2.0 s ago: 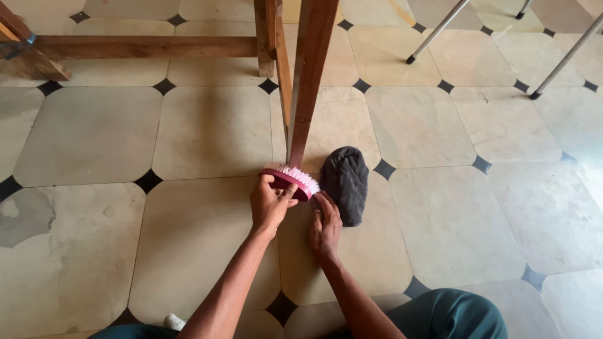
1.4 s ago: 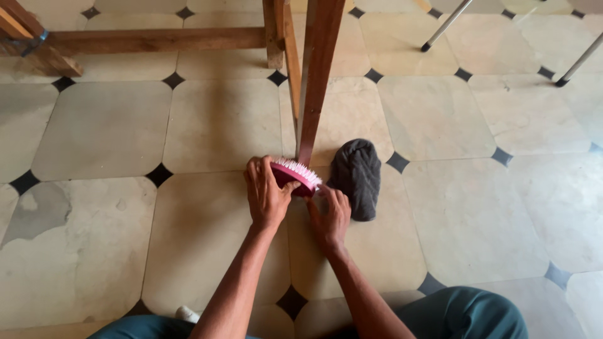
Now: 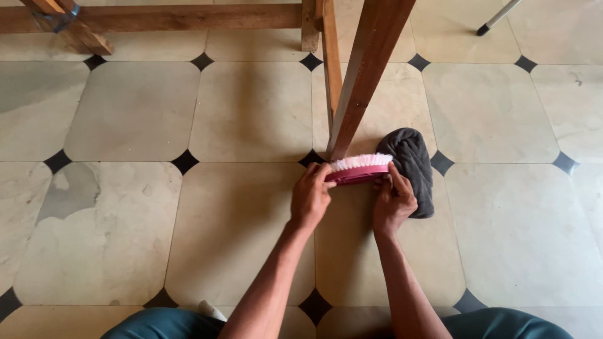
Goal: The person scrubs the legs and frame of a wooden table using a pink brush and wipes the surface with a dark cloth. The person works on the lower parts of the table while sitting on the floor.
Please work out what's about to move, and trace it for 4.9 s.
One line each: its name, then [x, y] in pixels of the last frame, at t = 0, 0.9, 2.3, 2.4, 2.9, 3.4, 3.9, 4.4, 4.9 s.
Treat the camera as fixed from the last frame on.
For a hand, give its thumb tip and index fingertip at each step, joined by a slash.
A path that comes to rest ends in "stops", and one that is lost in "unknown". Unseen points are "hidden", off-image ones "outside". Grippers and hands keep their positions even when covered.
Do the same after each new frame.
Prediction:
pink scrub brush: [359, 169] [362, 159] [359, 155] [356, 152] [351, 147] [346, 158] [345, 166] [330, 167] [329, 167]
left hand: [318, 184]/[331, 169] [339, 194]/[337, 185] [302, 187]/[289, 157] [302, 183]/[288, 152] [297, 130]/[298, 117] [321, 177]/[305, 187] [314, 168]/[306, 178] [310, 182]/[290, 167] [306, 180]/[291, 160]
right hand: [387, 178]/[389, 163] [349, 172]/[378, 155] [363, 164]/[368, 134] [360, 165]/[371, 129] [334, 174]/[367, 143] [338, 171]/[365, 150] [357, 167]/[374, 162] [346, 173]/[358, 163] [355, 174]/[358, 165]

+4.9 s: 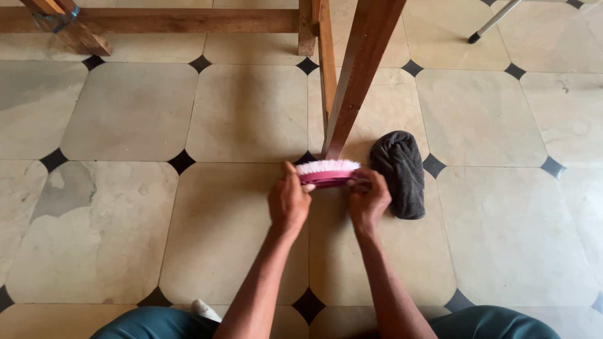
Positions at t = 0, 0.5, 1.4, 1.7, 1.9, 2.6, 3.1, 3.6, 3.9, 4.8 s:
pink scrub brush: [327, 173] [311, 171] [344, 177] [339, 179] [325, 179] [307, 175] [321, 176] [342, 174] [355, 174] [334, 180]
left hand: [304, 186]/[289, 166] [280, 175]/[283, 167] [320, 185]/[314, 184] [315, 185]/[307, 184] [300, 181]/[292, 177] [278, 180]/[278, 167] [294, 178]/[292, 170] [317, 182]/[312, 181] [330, 184]/[327, 179] [303, 175]/[302, 177]
right hand: [353, 181]/[356, 172] [335, 185]/[340, 177] [373, 183]/[377, 173] [366, 184]/[370, 178] [351, 186]/[356, 180] [333, 186]/[334, 177] [347, 181]/[349, 173] [370, 180]/[373, 167] [385, 179]/[386, 168] [362, 180]/[365, 173]

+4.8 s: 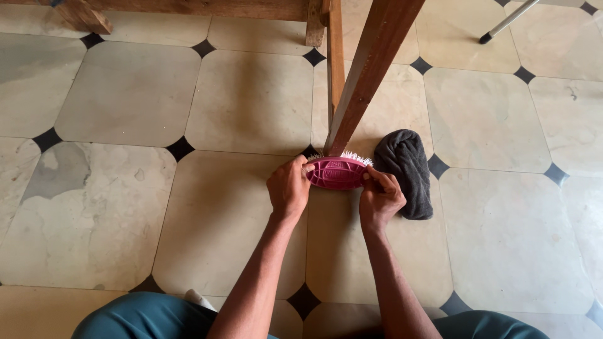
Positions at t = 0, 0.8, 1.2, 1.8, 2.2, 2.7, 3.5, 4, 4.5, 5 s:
pink scrub brush: [337, 171] [301, 163] [306, 166] [326, 124] [322, 152] [326, 151] [338, 142] [337, 162] [368, 165] [407, 150]
left hand: [306, 166]/[305, 167] [272, 158]/[270, 153] [280, 165]/[274, 156] [322, 134]/[279, 99] [309, 140]/[310, 131] [324, 138]/[326, 124] [333, 149]/[326, 120] [344, 161]/[328, 128] [335, 183]/[348, 158] [313, 167]/[318, 139]
right hand: [366, 173]/[370, 166] [327, 177]/[330, 167] [331, 179]/[334, 168] [349, 160]/[357, 154] [385, 170]/[386, 169] [387, 180]/[394, 168] [389, 185]/[399, 172] [387, 192]/[391, 174] [388, 194]/[352, 178] [429, 170]/[439, 120]

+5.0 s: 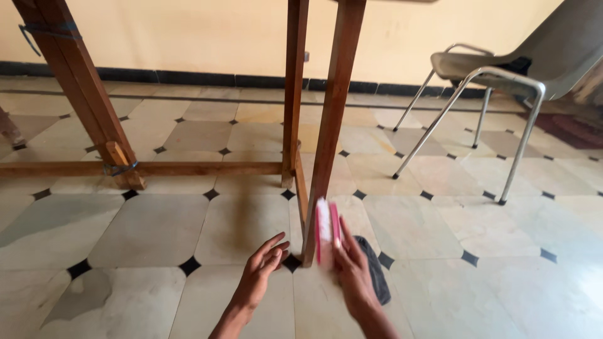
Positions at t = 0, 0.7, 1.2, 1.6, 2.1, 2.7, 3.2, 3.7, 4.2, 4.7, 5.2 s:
pink scrub brush: [327, 233] [322, 224] [338, 144] [324, 202] [328, 263] [332, 248] [317, 271] [310, 268] [302, 273] [318, 262] [311, 259]
left hand: [278, 251]/[283, 237] [244, 233]/[263, 224] [257, 238]/[278, 231] [276, 248]/[293, 241] [280, 251]/[293, 244] [280, 250]/[293, 245] [280, 252]/[292, 247] [282, 253]/[291, 247] [277, 252]/[283, 246] [268, 247]/[277, 242] [268, 250]/[279, 245]
right hand: [338, 240]/[341, 216] [328, 244]/[317, 225] [334, 171]/[339, 146] [336, 225]/[323, 210] [331, 280]/[322, 261] [341, 255]/[337, 244] [318, 278]/[326, 262] [308, 275]/[319, 261] [311, 273]/[302, 274] [325, 284]/[316, 261] [320, 280]/[314, 266]

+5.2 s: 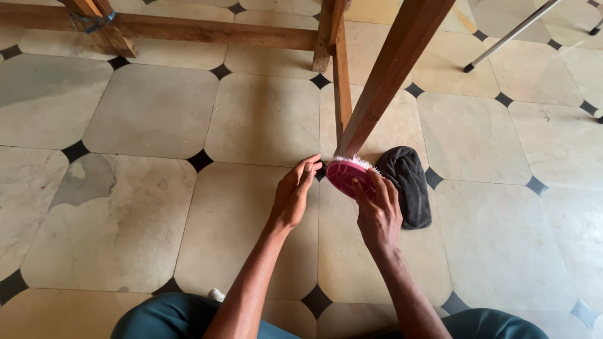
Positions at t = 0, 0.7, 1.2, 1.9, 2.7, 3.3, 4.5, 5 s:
pink scrub brush: [353, 177] [349, 184] [344, 183] [356, 183] [322, 180] [366, 180] [362, 175] [352, 179]
left hand: [308, 165]/[316, 157] [336, 195]/[316, 177] [327, 195]/[315, 183] [339, 207]/[322, 181] [319, 200]/[291, 172] [359, 230]/[337, 182] [319, 181]/[314, 165] [321, 181]/[317, 166]
right hand: [361, 201]/[356, 186] [364, 196]/[369, 189] [365, 191]/[372, 185] [382, 188]/[387, 181] [349, 192]/[351, 183] [388, 188]/[395, 179] [356, 196]/[374, 157] [354, 186]/[367, 157]

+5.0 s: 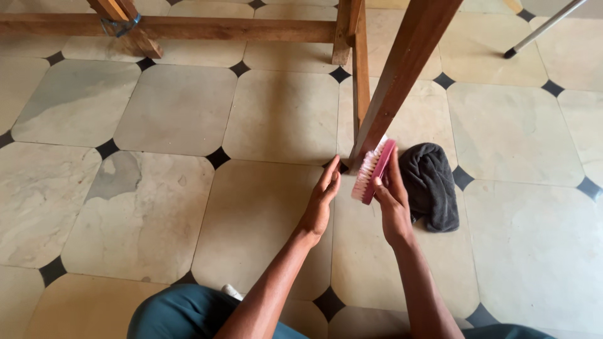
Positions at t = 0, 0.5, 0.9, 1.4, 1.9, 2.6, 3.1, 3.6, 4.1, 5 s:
pink scrub brush: [374, 170] [369, 179] [377, 168] [370, 173] [389, 155] hidden hidden hidden hidden hidden
left hand: [337, 173]/[336, 156] [337, 172]/[337, 155] [331, 168]/[332, 150] [271, 149]/[271, 123] [294, 158]/[288, 124] unknown
right hand: [375, 177]/[393, 146] [370, 178]/[386, 154] [376, 176]/[392, 146] [370, 178]/[386, 150] [378, 172]/[412, 133] unknown

